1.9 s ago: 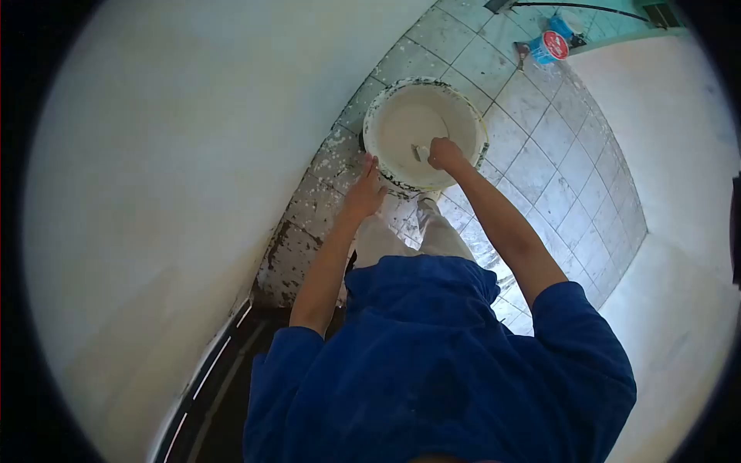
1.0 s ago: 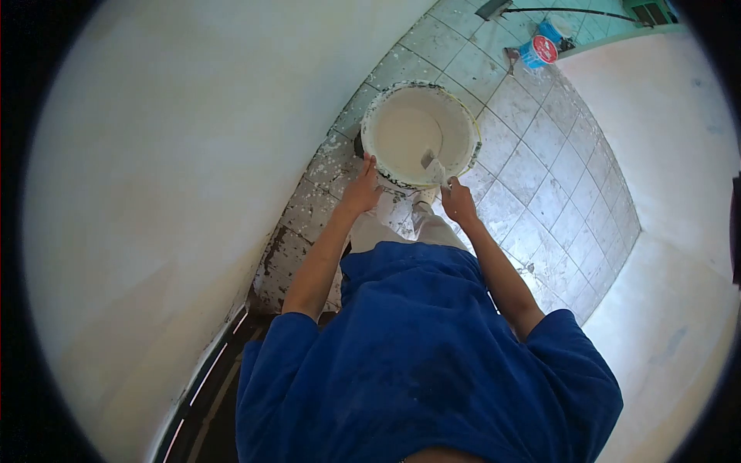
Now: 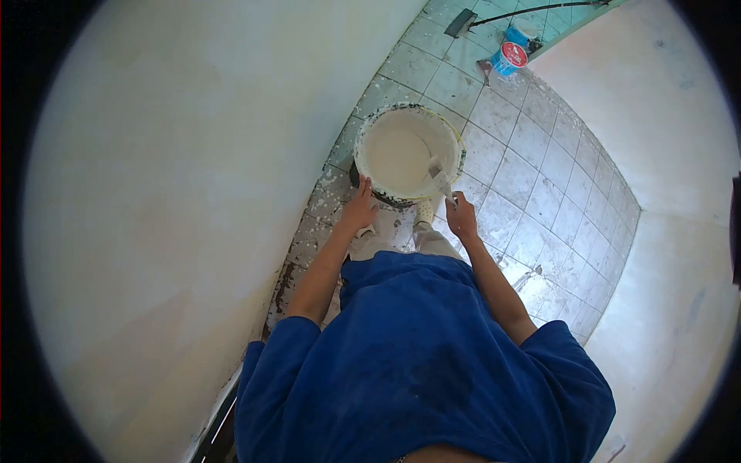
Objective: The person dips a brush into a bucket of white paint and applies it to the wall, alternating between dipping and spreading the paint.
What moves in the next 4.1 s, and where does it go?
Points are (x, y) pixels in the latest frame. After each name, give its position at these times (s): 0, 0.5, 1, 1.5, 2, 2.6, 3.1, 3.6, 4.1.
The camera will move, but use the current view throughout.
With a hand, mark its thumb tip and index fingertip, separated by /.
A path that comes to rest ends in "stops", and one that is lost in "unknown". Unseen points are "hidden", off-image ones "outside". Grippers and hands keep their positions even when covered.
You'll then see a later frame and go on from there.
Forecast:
paint-covered flat paintbrush: (442, 183) (439, 176) (420, 172) (306, 277) (193, 388) hidden hidden hidden hidden
left hand: (376, 207)/(366, 177) (365, 207)/(343, 188) (346, 331)/(329, 324) (317, 362)/(302, 349) (217, 397)/(220, 378) unknown
right hand: (449, 200)/(453, 196) (445, 192)/(448, 194) (428, 187)/(433, 195) (332, 281)/(338, 288) (226, 403)/(215, 386) unknown

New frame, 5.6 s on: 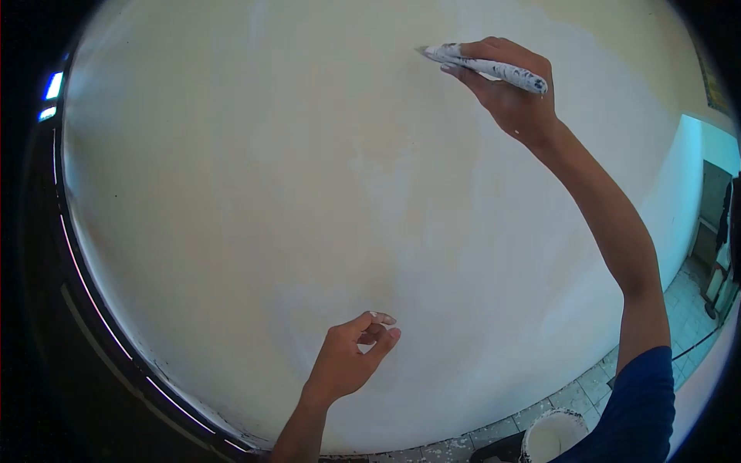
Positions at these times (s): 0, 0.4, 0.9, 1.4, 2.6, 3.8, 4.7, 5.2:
paint-covered flat paintbrush: (477, 65) (453, 191) (454, 259) (476, 304) (443, 301) (577, 462) (544, 445) (565, 457)
left hand: (395, 331)/(390, 326) (397, 327)/(392, 319) (398, 332)/(391, 324) (387, 330)/(387, 323) (352, 367)/(354, 363) (479, 454)/(475, 453) outside (503, 445)/(493, 445)
right hand: (455, 68)/(456, 60) (454, 196)/(444, 187) (463, 259)/(449, 258) (486, 307)/(471, 307) (447, 305)/(436, 299) (579, 459)/(581, 458) (541, 447)/(545, 445) (562, 457)/(564, 456)

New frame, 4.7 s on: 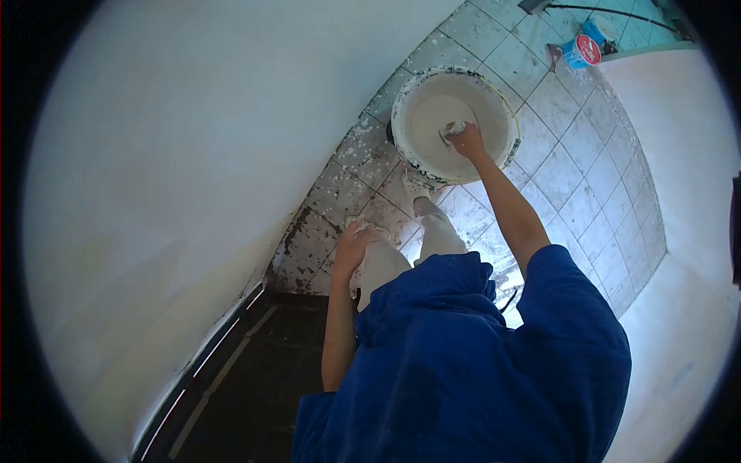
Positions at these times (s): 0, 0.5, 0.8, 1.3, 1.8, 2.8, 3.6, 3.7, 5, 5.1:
paint-covered flat paintbrush: (452, 131) (485, 172) (491, 164) (363, 49) hidden hidden hidden hidden hidden hidden
left hand: (371, 228)/(363, 219) (355, 205)/(350, 197) (344, 208)/(342, 199) (243, 256)/(245, 231) (159, 359)/(147, 328) unknown
right hand: (448, 135)/(454, 129) (478, 174)/(483, 169) (482, 167)/(488, 163) (383, 40)/(365, 13) unknown

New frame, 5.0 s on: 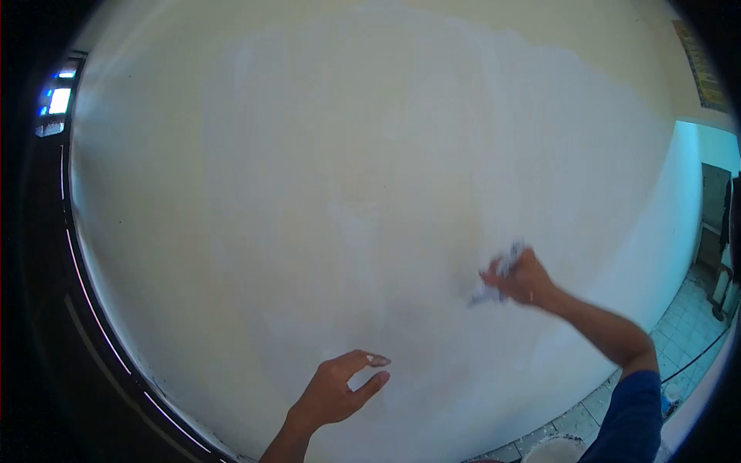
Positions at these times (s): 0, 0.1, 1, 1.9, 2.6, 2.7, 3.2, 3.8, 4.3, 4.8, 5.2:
paint-covered flat paintbrush: (496, 278) (488, 203) (454, 226) (382, 328) outside outside outside outside outside (564, 358) (570, 242)
left hand: (386, 376)/(386, 364) (403, 378)/(402, 365) (368, 406)/(369, 396) (341, 441)/(348, 429) outside outside outside outside outside (433, 442)/(426, 434) (399, 404)/(398, 386)
right hand: (479, 275)/(493, 278) (477, 197)/(493, 200) (428, 231)/(445, 226) (387, 342)/(387, 340) outside outside outside outside outside (575, 360)/(572, 350) (571, 247)/(575, 232)

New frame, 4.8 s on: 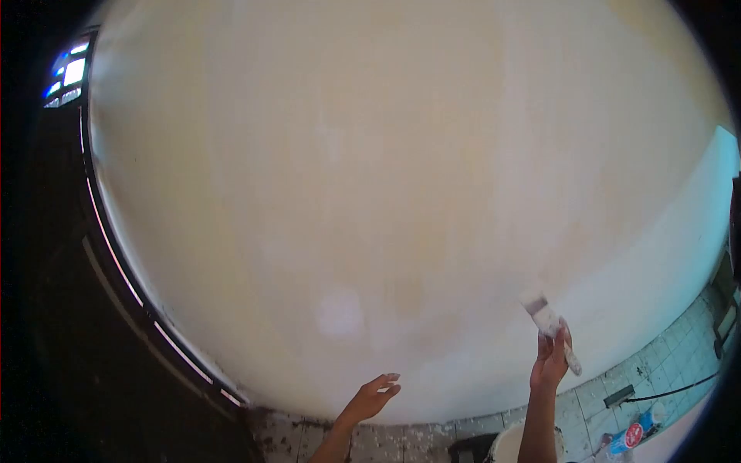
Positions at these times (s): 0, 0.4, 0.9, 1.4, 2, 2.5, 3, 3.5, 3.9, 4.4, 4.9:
paint-covered flat paintbrush: (551, 326) (564, 188) (576, 13) outside outside outside (560, 17) (569, 17) (566, 112) (550, 114) (503, 147)
left hand: (399, 386)/(397, 377) (357, 332)/(364, 315) (407, 239)/(413, 223) (475, 105)/(471, 94) (461, 34)/(460, 2) (460, 40)/(461, 12) (480, 53)/(476, 25) (470, 76)/(472, 50) (461, 100)/(467, 74) (434, 144)/(442, 111) (383, 167)/(387, 133)
right hand: (562, 332)/(562, 321) (563, 193)/(573, 180) (567, 15)/(572, 6) outside outside (540, 8)/outside (563, 26)/(558, 14) (568, 35)/(567, 23) (568, 119)/(563, 105) (548, 119)/(545, 111) (502, 153)/(499, 148)

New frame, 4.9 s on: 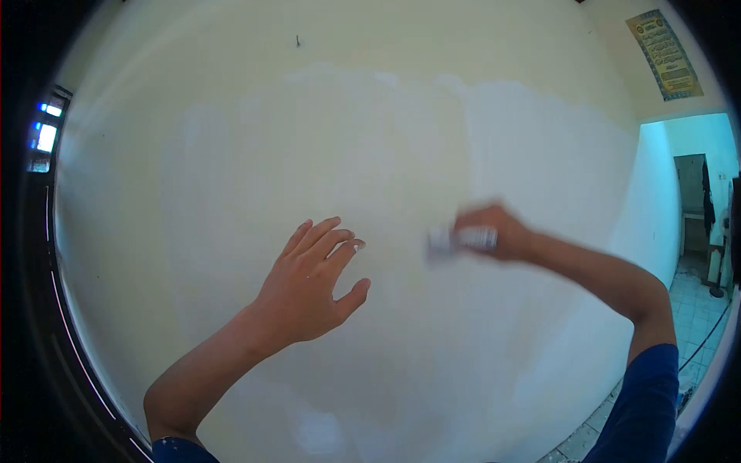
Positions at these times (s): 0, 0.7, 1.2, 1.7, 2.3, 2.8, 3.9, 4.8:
paint-covered flat paintbrush: (459, 241) (430, 75) (415, 74) (349, 158) (332, 215) outside outside outside
left hand: (358, 282)/(357, 249) (360, 235)/(355, 201) (356, 225)/(351, 192) (320, 327)/(317, 302) (261, 408)/(258, 392) outside/(312, 461) outside outside
right hand: (459, 246)/(454, 242) (423, 85)/(422, 77) (418, 87)/(417, 79) (354, 168)/(349, 162) (323, 241)/(316, 233) outside outside (601, 461)/(597, 462)

